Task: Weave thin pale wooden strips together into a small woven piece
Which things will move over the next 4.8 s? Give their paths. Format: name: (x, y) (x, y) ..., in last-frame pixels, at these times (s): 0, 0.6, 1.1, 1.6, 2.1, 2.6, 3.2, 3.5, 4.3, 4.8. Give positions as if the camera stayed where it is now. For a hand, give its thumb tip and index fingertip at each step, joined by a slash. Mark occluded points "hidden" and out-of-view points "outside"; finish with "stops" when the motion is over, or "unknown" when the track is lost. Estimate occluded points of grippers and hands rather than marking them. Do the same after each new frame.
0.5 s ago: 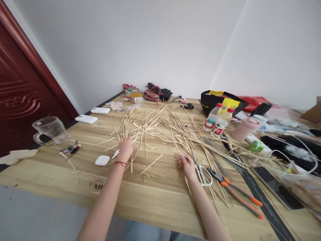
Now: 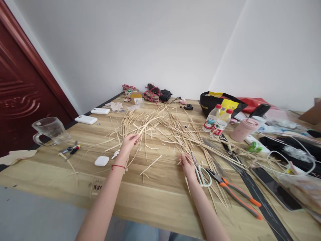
small woven piece of pale strips: (181, 158) (172, 165) stops
long pale wooden strip: (141, 132) (171, 143) (172, 140) (176, 146) (173, 144) (175, 142) (179, 146) stops
left hand: (140, 136)/(140, 136) (173, 158)/(171, 156) (173, 163)/(170, 161) (175, 165)/(173, 164) (174, 163)/(173, 163) stops
right hand: (183, 155)/(183, 153) (169, 170)/(169, 158) (176, 167)/(172, 156) (173, 161)/(173, 161) (173, 161)/(173, 160) (172, 161)/(172, 161) (174, 160)/(173, 160) (174, 160)/(175, 162) stops

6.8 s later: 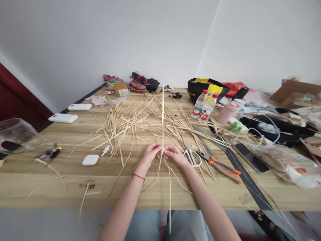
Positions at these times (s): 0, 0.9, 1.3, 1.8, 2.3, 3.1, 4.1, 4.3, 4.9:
long pale wooden strip: (163, 131) (161, 127) (158, 125) (161, 130) (160, 130) (160, 128) (160, 132) (159, 133) (157, 131)

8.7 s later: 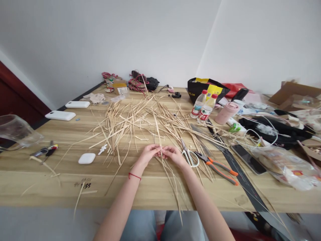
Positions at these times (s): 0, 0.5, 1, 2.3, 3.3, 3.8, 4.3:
long pale wooden strip: (157, 129) (159, 129) (159, 129) (159, 129) (166, 128) stops
right hand: (162, 152)/(161, 153) (161, 152)/(159, 153) (162, 150)/(161, 151) (162, 151)/(161, 151) (165, 148)/(165, 145) (166, 148)/(166, 144) (165, 148)/(165, 147)

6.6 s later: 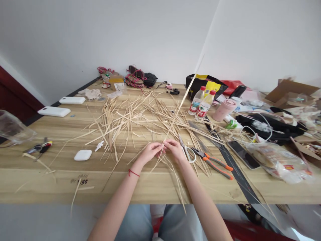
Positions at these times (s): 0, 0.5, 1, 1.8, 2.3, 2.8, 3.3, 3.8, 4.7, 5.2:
long pale wooden strip: (176, 114) (166, 117) (168, 115) (153, 112) (153, 114) (153, 114) (148, 114) (148, 115) (144, 116) (136, 113)
left hand: (164, 147)/(166, 151) (164, 147)/(163, 151) (163, 147)/(162, 150) (160, 148)/(160, 148) (160, 147)/(159, 148) (160, 146)/(159, 145) (160, 144)/(158, 146) stops
right hand: (164, 143)/(164, 144) (162, 146)/(163, 147) (162, 145)/(162, 146) (159, 149)/(162, 151) (160, 148)/(160, 150) stops

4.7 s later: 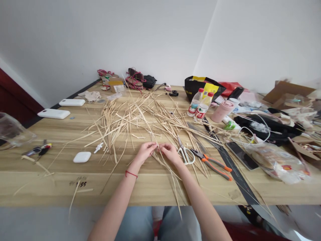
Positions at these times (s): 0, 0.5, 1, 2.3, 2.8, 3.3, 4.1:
long pale wooden strip: (143, 117) (135, 115) (138, 115) (136, 118) (126, 187) (133, 187) (140, 187)
right hand: (159, 148)/(158, 151) (158, 149)/(157, 151) (159, 148)/(157, 150) (159, 146)/(158, 149) (162, 146)/(158, 147) (160, 146)/(159, 146) (161, 147)/(165, 143)

